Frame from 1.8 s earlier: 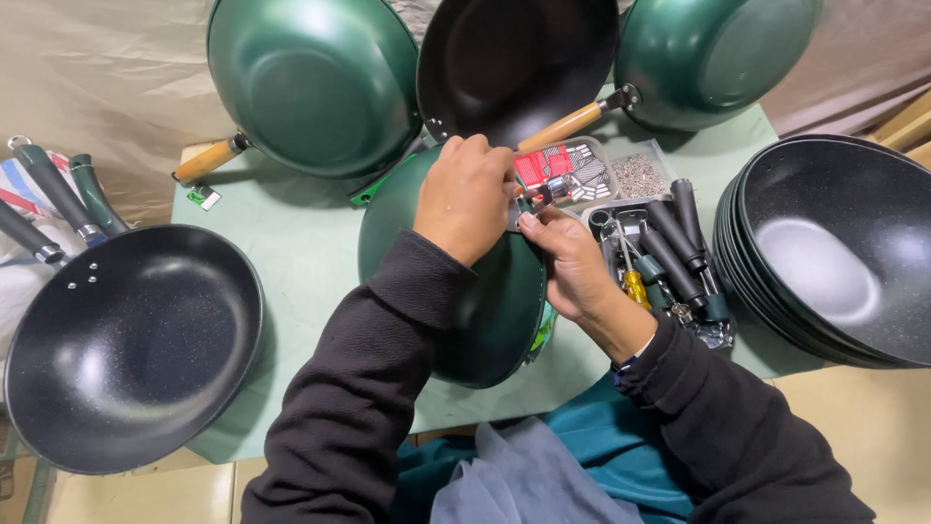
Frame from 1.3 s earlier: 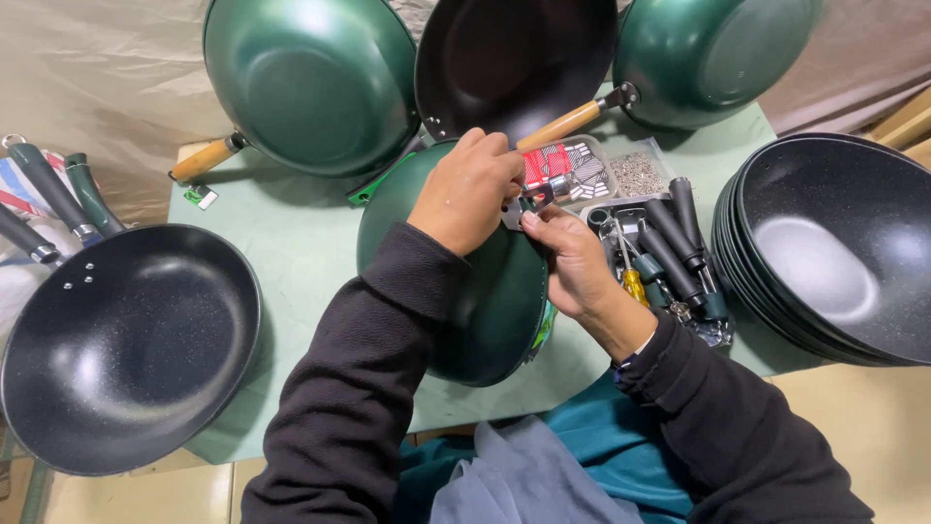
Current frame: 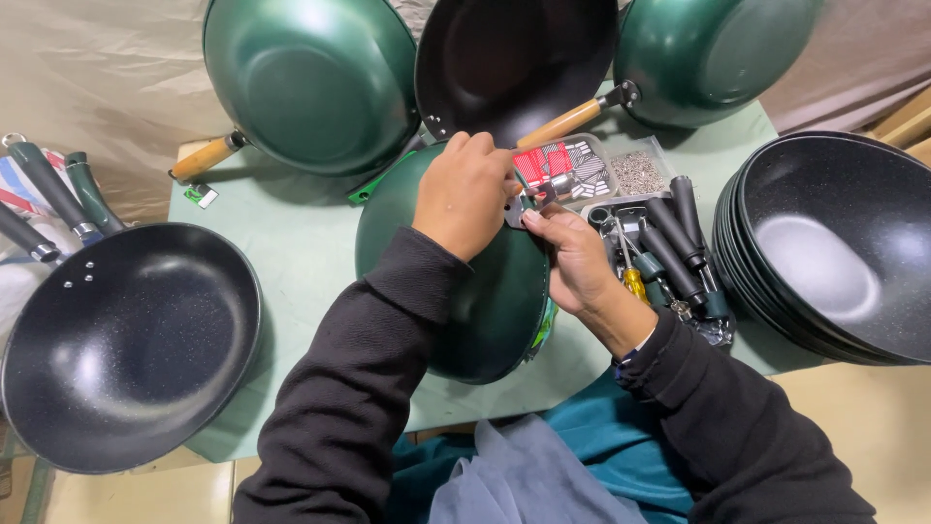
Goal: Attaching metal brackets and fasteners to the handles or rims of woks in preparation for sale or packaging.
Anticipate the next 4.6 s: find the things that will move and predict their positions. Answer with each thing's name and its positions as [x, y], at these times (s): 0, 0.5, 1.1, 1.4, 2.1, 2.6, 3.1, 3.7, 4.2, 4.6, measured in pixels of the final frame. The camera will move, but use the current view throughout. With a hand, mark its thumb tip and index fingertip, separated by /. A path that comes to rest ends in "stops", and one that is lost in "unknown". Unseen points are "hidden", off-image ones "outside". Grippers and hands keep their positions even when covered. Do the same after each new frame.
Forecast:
green wok with black speckled interior: [463, 274] [464, 274] [463, 274] [463, 273] [434, 265] [398, 261] [398, 269] [397, 277] stops
chrome handle bracket: [537, 196] [537, 196] [537, 196] [536, 198] [508, 199] [442, 194] [292, 305] [274, 341] stops
left hand: [516, 181]/[500, 182] [522, 182]/[507, 179] [521, 182]/[508, 187] [522, 183]/[507, 187] [479, 184]/[477, 189] [411, 205]/[417, 192] [330, 310]/[326, 301] [300, 329]/[295, 325] [300, 323]/[296, 322] [292, 330]/[287, 328]
right hand: [532, 212]/[525, 212] [533, 212]/[528, 214] [533, 213]/[528, 217] [535, 218]/[532, 223] [498, 255]/[488, 213] [425, 295]/[419, 238] [369, 353]/[317, 281] [351, 391]/[316, 346] [532, 208]/[526, 206] [528, 245]/[528, 243]

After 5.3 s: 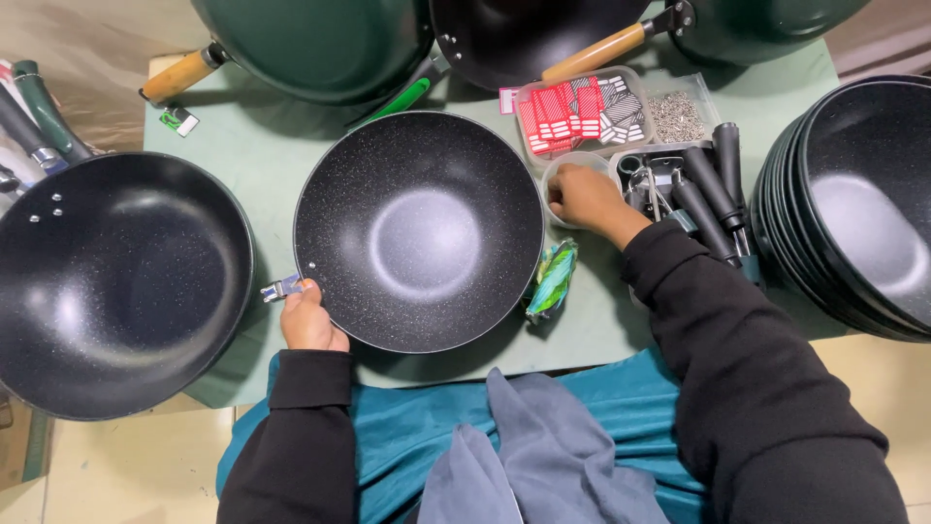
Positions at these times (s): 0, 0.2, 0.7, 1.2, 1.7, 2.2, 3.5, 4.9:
left hand: [303, 281]/[300, 276] [305, 279]/[300, 275] [305, 278]/[303, 276] [304, 280]/[301, 276] [303, 281]/[299, 276] [303, 282]/[299, 277] [302, 278]/[298, 270] [284, 297]/[287, 290]
right hand: [555, 207]/[556, 204] [557, 206]/[556, 201] [564, 194]/[565, 186] [577, 187]/[573, 185] [578, 199]/[574, 196] [571, 199]/[567, 199] [560, 160]/[555, 155] [295, 282]/[293, 277]

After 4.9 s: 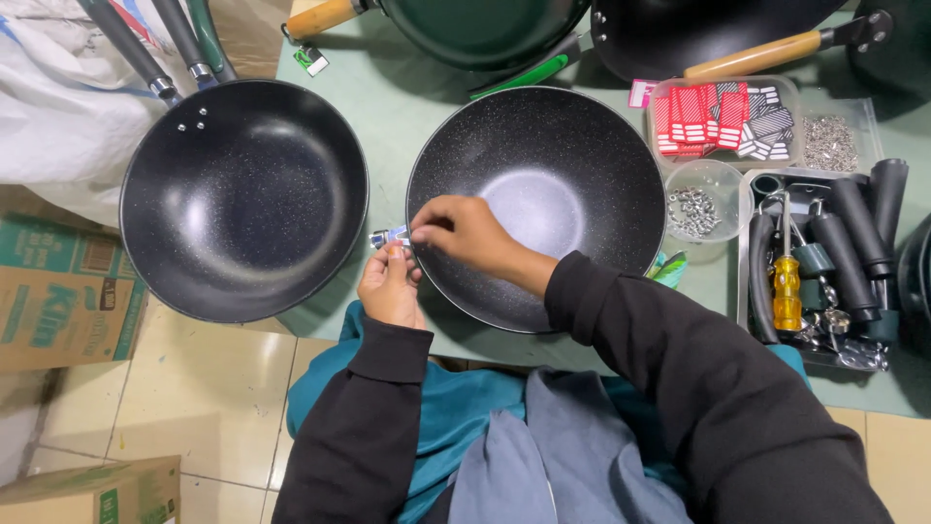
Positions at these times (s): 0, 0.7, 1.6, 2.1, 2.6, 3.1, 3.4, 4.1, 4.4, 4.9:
left hand: [395, 250]/[398, 244] [403, 240]/[399, 237] [404, 240]/[400, 230] [406, 244]/[403, 237] [415, 243]/[414, 237] stops
right hand: [417, 237]/[417, 232] [439, 231]/[437, 226] [431, 232]/[427, 230] [432, 237]/[433, 233] [434, 234]/[435, 232] [440, 232]/[441, 229] stops

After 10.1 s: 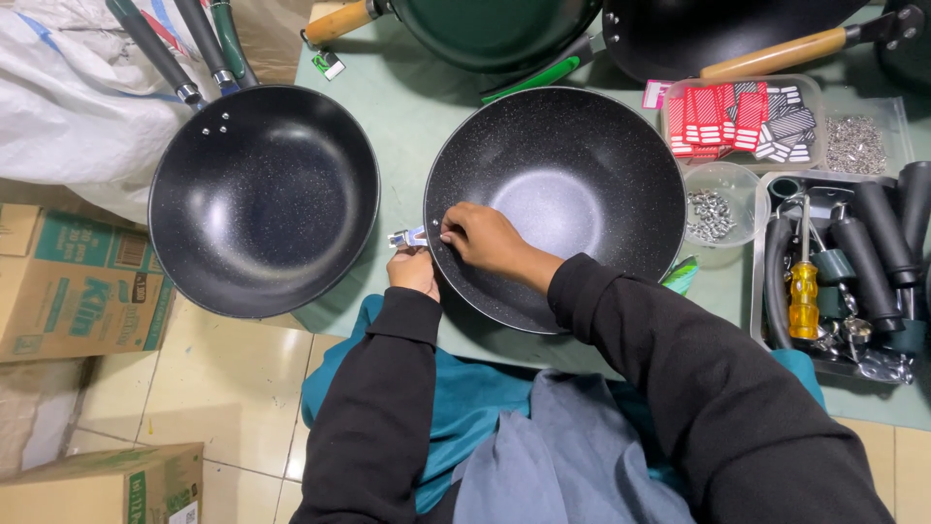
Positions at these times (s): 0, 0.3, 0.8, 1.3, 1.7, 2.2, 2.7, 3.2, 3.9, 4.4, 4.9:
left hand: [430, 244]/[420, 235] [431, 243]/[425, 239] [430, 242]/[426, 238] [429, 247]/[424, 241] [432, 247]/[427, 240] [431, 247]/[427, 241] [434, 247]/[427, 242] [430, 244]/[427, 239] [430, 243]/[435, 249] [431, 244]/[428, 242] [429, 245]/[428, 242]

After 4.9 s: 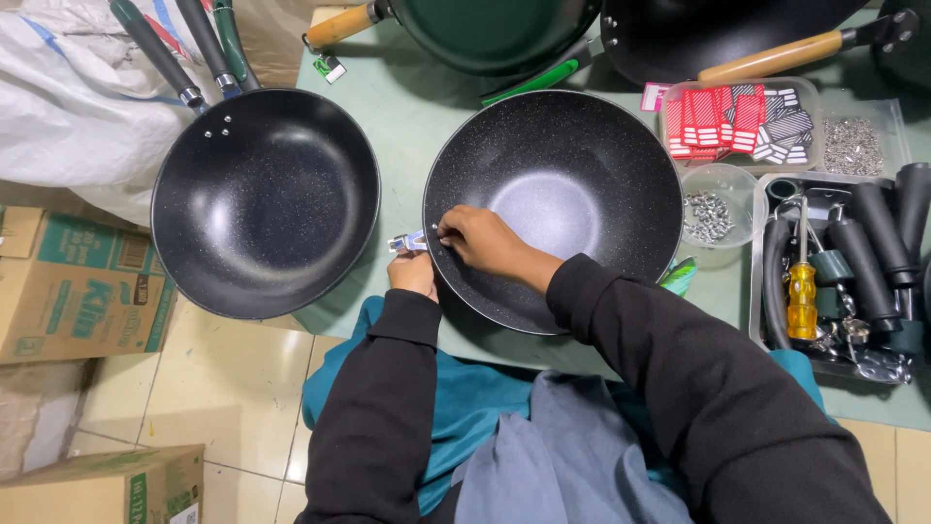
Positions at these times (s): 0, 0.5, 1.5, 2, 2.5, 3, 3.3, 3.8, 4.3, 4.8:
green wok with black speckled interior: [553, 211] [553, 212] [553, 210] [553, 208] [554, 205] [557, 213] [550, 215] [526, 204] [596, 192] [641, 204]
chrome handle bracket: [407, 243] [408, 243] [407, 241] [409, 238] [411, 237] [422, 236] [414, 215] [458, 137] [719, 69] [802, 118]
left hand: [428, 247]/[427, 243] [429, 249]/[427, 248] [427, 249]/[427, 241] [429, 244]/[428, 239] [434, 242]/[429, 241] [437, 245]/[435, 239] [434, 227]/[434, 226] [456, 155]/[451, 149] [657, 88]/[663, 94] [740, 128]/[749, 128]
right hand: [444, 239]/[447, 238] [443, 240]/[449, 238] [444, 238]/[451, 238] [444, 236]/[447, 235] [436, 249]/[446, 237] [463, 296]/[452, 237] [456, 286]/[445, 226] [483, 245]/[459, 186] [672, 181]/[659, 131] [748, 204]/[733, 166]

